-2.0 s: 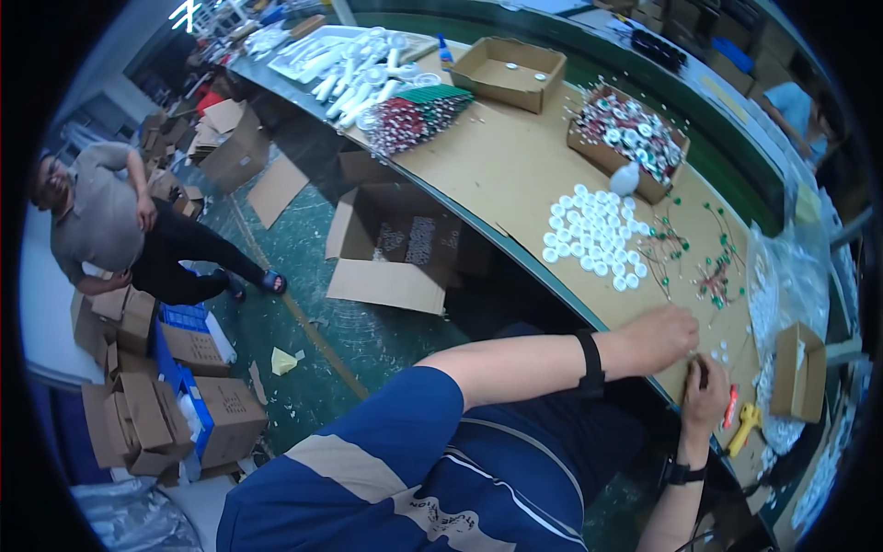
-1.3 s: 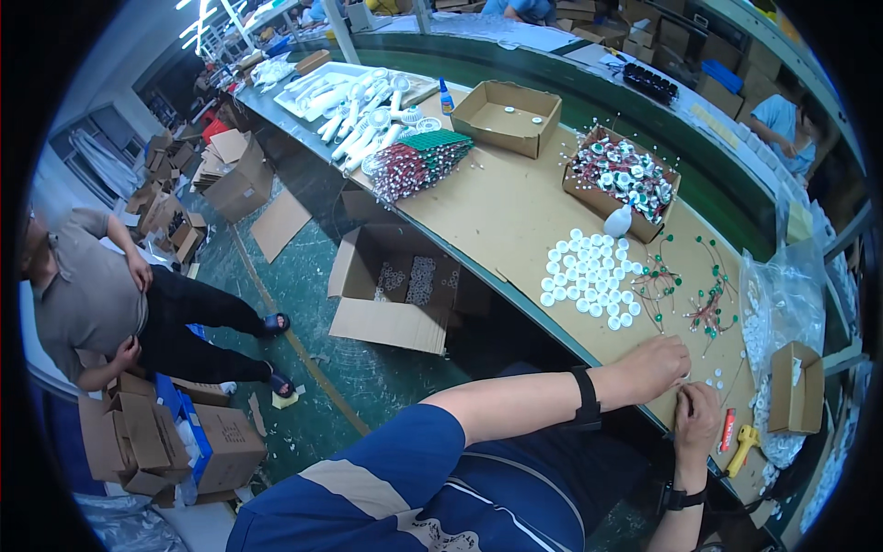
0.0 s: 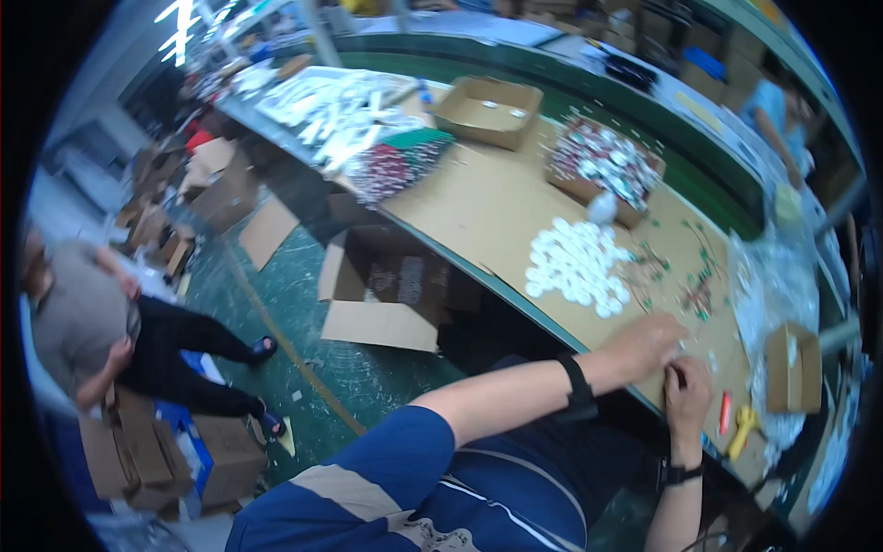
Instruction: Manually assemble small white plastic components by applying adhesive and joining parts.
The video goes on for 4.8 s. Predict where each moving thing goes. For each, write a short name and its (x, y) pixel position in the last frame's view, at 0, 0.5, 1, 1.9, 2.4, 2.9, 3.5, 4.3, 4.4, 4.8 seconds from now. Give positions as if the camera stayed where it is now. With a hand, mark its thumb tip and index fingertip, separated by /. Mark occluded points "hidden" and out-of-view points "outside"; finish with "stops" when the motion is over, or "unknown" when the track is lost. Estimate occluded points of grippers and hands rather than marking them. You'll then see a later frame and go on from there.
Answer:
left hand: (669, 348)/(676, 336) (639, 369)/(652, 367) (643, 362)/(656, 349) (644, 362)/(656, 348) (644, 362)/(666, 339) stops

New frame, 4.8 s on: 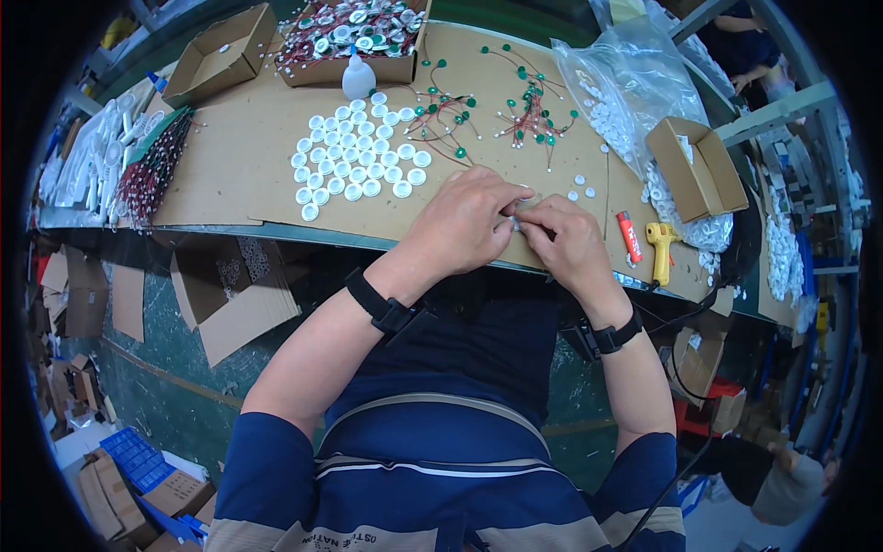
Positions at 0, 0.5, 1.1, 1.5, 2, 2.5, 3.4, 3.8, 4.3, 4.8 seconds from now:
round white plastic cap: (516, 224) (490, 208) (457, 191) (436, 180) stops
round white plastic cap: hidden hidden hidden hidden (509, 213) (506, 215) (510, 228) (512, 231) (508, 226) (491, 208)
small white disc: (573, 195) (570, 196) (546, 217) (543, 224) (543, 226) (543, 227) hidden hidden hidden hidden
small white disc: (590, 192) (590, 192) (590, 192) (590, 192) (590, 192) (590, 192) (590, 192) (590, 192) (590, 192) (574, 202)
left hand: (507, 227)/(526, 195) (510, 249)/(518, 240) (457, 199)/(465, 188) (495, 215)/(506, 208) (503, 210)/(511, 198) (500, 219)/(521, 195) (499, 231)/(530, 195) (499, 229)/(529, 196) (506, 235)/(530, 205) (497, 206)/(512, 186)
right hand: (526, 225)/(521, 212) (571, 202)/(572, 189) (546, 221)/(546, 211) (546, 228)/(543, 215) (548, 234)/(543, 216) (548, 235)/(546, 219) (526, 231)/(516, 216) (523, 235)/(511, 219) (531, 233)/(522, 218) (575, 196)/(572, 184)

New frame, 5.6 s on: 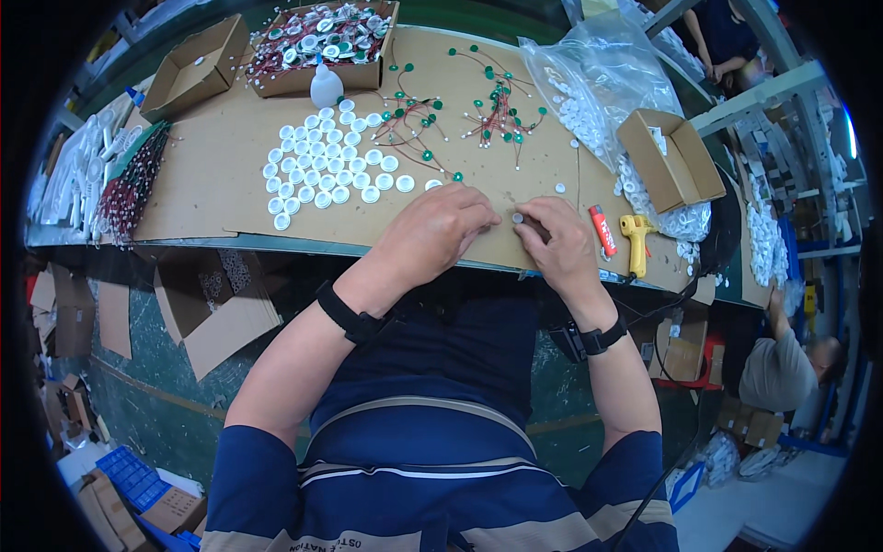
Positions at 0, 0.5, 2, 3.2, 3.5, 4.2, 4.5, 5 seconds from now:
round white plastic cap: (488, 209) (484, 219) hidden (490, 230) hidden hidden hidden hidden
left hand: (477, 230)/(492, 222) (475, 225)/(499, 203) (474, 227)/(500, 194) (486, 233)/(505, 212) (470, 230)/(483, 216) (417, 207)/(428, 180) (401, 210)/(410, 181) (320, 89)/(310, 66)
right hand: (520, 227)/(519, 208) (521, 226)/(518, 210) (495, 229)/(481, 213) (503, 233)/(500, 222) stops

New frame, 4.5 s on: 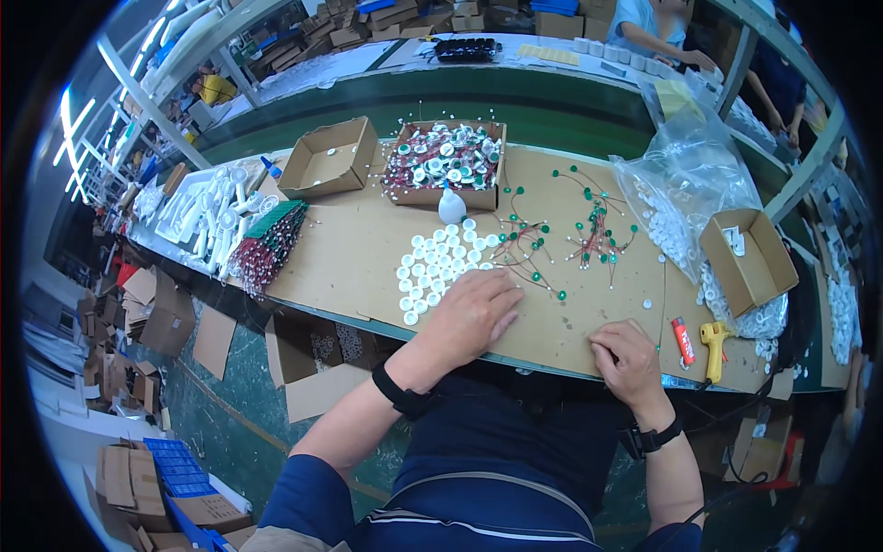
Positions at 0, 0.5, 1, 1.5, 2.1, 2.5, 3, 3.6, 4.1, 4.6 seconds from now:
white glue bottle with blue nozzle: (451, 206) (452, 202) (456, 195) (468, 191) (578, 401) (597, 399) (602, 381) (601, 367) stops
red lighter: (683, 341) (683, 341) (683, 341) (683, 341) (677, 324) (689, 334) (654, 397) (634, 385) stops
left hand: (512, 318)/(521, 294) (446, 203)/(435, 180) (465, 200)/(446, 168) (462, 187)/(450, 168) (574, 409)/(584, 363) (590, 420)/(607, 396) (596, 394)/(606, 375) (595, 379)/(602, 351) (590, 372)/(598, 344) (591, 371)/(599, 347)
right hand: (598, 346)/(597, 341) (599, 343)/(598, 336) (605, 345)/(603, 339) (618, 344)/(616, 339) (679, 335)/(684, 324) (677, 345)/(682, 332) (648, 399)/(643, 390) (646, 365)/(625, 369) (645, 358)/(626, 363) (643, 359)/(626, 361)

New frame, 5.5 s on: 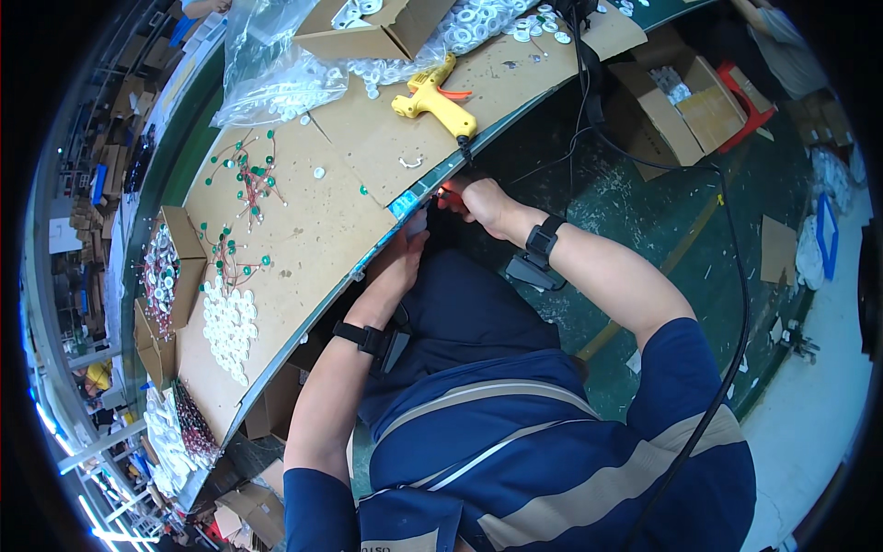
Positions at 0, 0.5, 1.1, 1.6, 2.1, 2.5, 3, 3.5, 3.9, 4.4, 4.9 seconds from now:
white glue bottle with blue nozzle: (417, 222) (415, 222) (413, 225) (412, 222) (411, 223) (409, 222) (411, 222) (412, 223) (414, 223) (410, 307) (310, 268)
red lighter: (451, 197) (455, 195) (456, 196) (454, 200) (452, 201) (452, 201) (447, 200) (446, 207) (449, 202) (390, 227) (336, 132)
left hand: (424, 234)/(411, 210) (423, 234)/(409, 210) (422, 236)/(408, 211) (421, 236)/(403, 211) (420, 236)/(401, 213) (416, 234)/(398, 211) (418, 234)/(401, 209) (419, 235)/(401, 211) (423, 234)/(406, 211) (429, 301)/(429, 271) (363, 252)/(335, 223)
right hand: (439, 174)/(434, 198) (444, 171)/(435, 195) (447, 172)/(437, 196) (441, 178)/(434, 200) (439, 181)/(432, 202) (432, 171)/(431, 204) (433, 175)/(426, 198) (430, 179)/(423, 201) (436, 179)/(433, 204) (406, 220)/(397, 210) (358, 121)/(350, 111)

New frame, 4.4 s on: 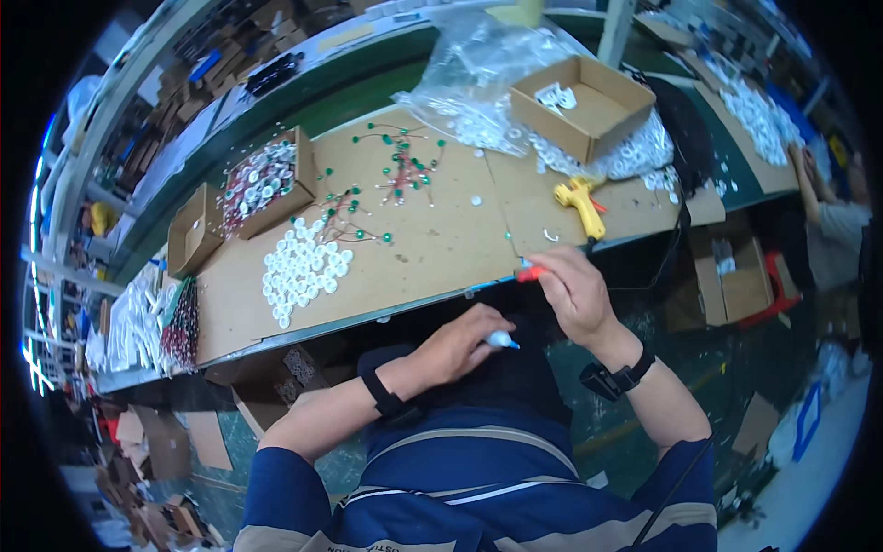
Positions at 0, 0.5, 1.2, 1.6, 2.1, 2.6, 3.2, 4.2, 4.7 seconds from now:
white glue bottle with blue nozzle: (499, 339) (453, 267) (427, 239) (437, 235) (435, 242) (442, 216) (442, 197) (424, 198) (424, 198)
red lighter: (531, 273) (498, 179) stops
red wire with round green board: (386, 237) (386, 237) (386, 237) (386, 237) (386, 237) (386, 237) (386, 237) (355, 239) (342, 288)
left hand: (495, 346)/(511, 322) (481, 281)/(477, 246) (441, 257)/(420, 225) (350, 333)/(322, 306) (315, 308)/(294, 262) (329, 308)/(312, 261) (341, 300)/(322, 259) (318, 325)/(305, 300) (332, 319)/(325, 307)
right hand: (536, 275)/(528, 264) (512, 181)/(509, 170) (457, 246)/(454, 216) (453, 242)/(458, 224) (453, 251)/(463, 237) (457, 230)/(471, 219) (466, 217)/(476, 195) (393, 272)/(395, 266) (396, 292)/(393, 286)

